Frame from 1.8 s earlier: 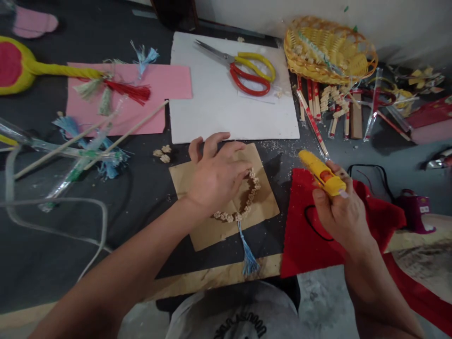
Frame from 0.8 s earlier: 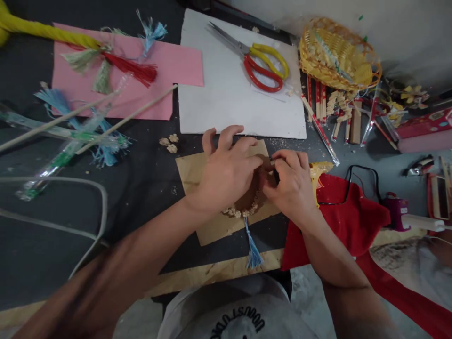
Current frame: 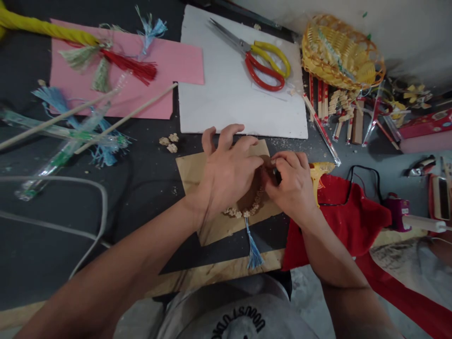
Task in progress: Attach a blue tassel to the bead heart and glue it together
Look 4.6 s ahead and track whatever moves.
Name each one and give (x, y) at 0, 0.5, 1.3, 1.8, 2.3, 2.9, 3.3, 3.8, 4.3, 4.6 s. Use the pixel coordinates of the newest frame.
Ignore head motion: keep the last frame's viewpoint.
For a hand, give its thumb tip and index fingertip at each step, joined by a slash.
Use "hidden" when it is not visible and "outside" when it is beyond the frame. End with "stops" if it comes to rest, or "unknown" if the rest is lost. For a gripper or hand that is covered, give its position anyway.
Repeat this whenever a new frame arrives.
bead heart with blue tassel: (245, 193) (246, 192) (246, 192) (247, 193) (245, 192) (246, 192) (246, 191) (243, 190) (237, 187) (237, 187)
left hand: (254, 161)/(259, 167) (252, 161)/(258, 166) (254, 161)/(257, 168) (255, 162)/(258, 169) (253, 161)/(256, 169) (255, 161)/(257, 168) (251, 160)/(258, 166) (235, 149)/(254, 148) (195, 183)/(206, 159) (195, 227)/(200, 210)
right hand: (266, 170)/(267, 170) (278, 169)/(269, 171) (270, 170)/(267, 175) (272, 171)/(266, 174) (271, 169)/(268, 174) (272, 170)/(266, 173) (270, 170)/(264, 171) (269, 170)/(261, 169) (310, 189)/(311, 190) (335, 209)/(332, 220)

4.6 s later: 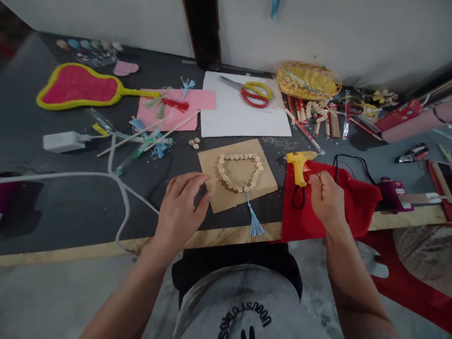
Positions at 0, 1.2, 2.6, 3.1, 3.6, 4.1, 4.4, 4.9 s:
yellow hot glue gun: (299, 163) (299, 163) (298, 159) (316, 164) (299, 163) stops
left hand: (208, 190)/(211, 178) (246, 169)/(253, 154) (255, 131)/(259, 123) (238, 66)/(240, 66) (256, 141)/(258, 149) (231, 157)/(232, 157) (232, 159)/(233, 158) (217, 158)/(221, 157)
right hand: (312, 177)/(314, 188) (265, 174)/(261, 175) (288, 170)/(301, 160) (308, 175)/(325, 158) (305, 166)/(298, 157) stops

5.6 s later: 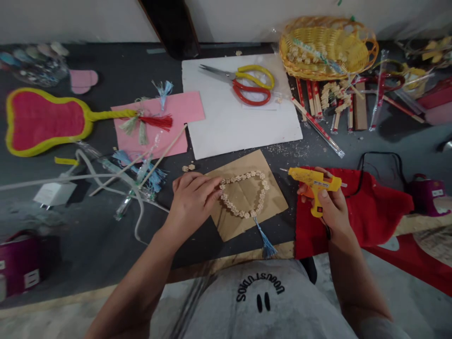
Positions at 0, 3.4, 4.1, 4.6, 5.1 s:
yellow hot glue gun: (315, 183) (326, 170) (305, 165) stops
left hand: (220, 189)/(223, 181) (262, 170)/(265, 177) stops
right hand: (320, 189)/(314, 171) (305, 184)/(319, 162) (269, 186)/(269, 186) (268, 186)/(266, 187) (288, 185)/(291, 178)

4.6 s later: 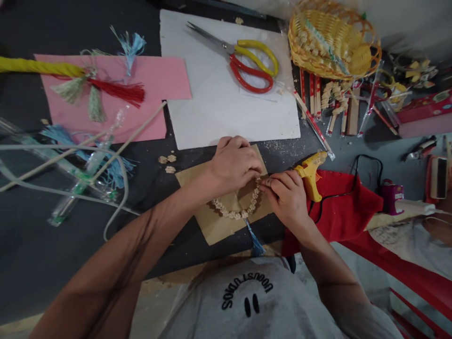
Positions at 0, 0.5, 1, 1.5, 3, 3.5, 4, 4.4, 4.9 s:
yellow hot glue gun: (310, 170) (310, 170) (312, 169) (326, 187) hidden (296, 195) (322, 184) (311, 183) (311, 183)
right hand: (262, 185)/(260, 186) (284, 186)/(286, 179) (302, 177)/(313, 168) (321, 198)/(325, 180) unknown

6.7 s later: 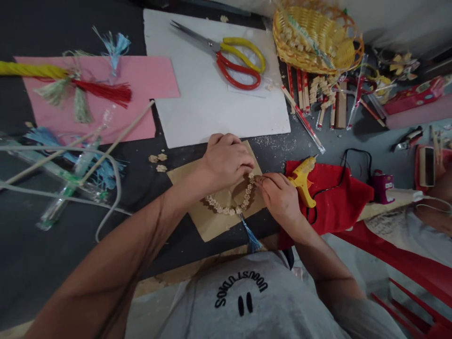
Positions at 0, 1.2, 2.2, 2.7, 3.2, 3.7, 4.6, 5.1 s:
yellow hot glue gun: (302, 177) (302, 177) (310, 179) (317, 195) (292, 196) (287, 196) (288, 197) (295, 195)
left hand: (250, 165)/(251, 173) (232, 156)/(245, 158) (258, 175)/(261, 163) (257, 175)/(257, 160) (257, 175)/(257, 161) (257, 174)/(257, 161) stops
right hand: (259, 183)/(253, 183) (279, 190)/(270, 187) (305, 192)/(315, 178) (318, 205)/(306, 198) (294, 207)/(286, 197) (290, 209)/(282, 197) (289, 209)/(285, 213) (295, 208)/(291, 203)

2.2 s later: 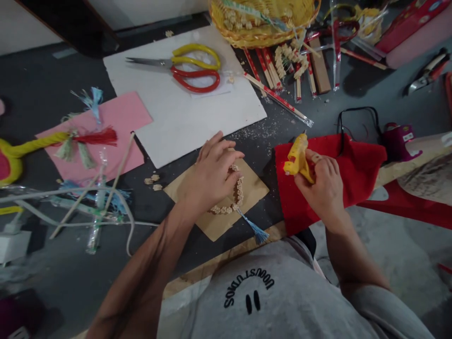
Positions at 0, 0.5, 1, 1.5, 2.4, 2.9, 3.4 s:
yellow hot glue gun: (298, 158) (301, 174) (279, 181) (275, 183) (275, 183) (282, 180) (289, 165)
right hand: (297, 173)/(302, 155) (302, 185)/(292, 180) (282, 192)/(275, 184) (279, 195)/(272, 185) (278, 195)/(278, 200) (284, 193)/(281, 188) (288, 183)/(289, 162)

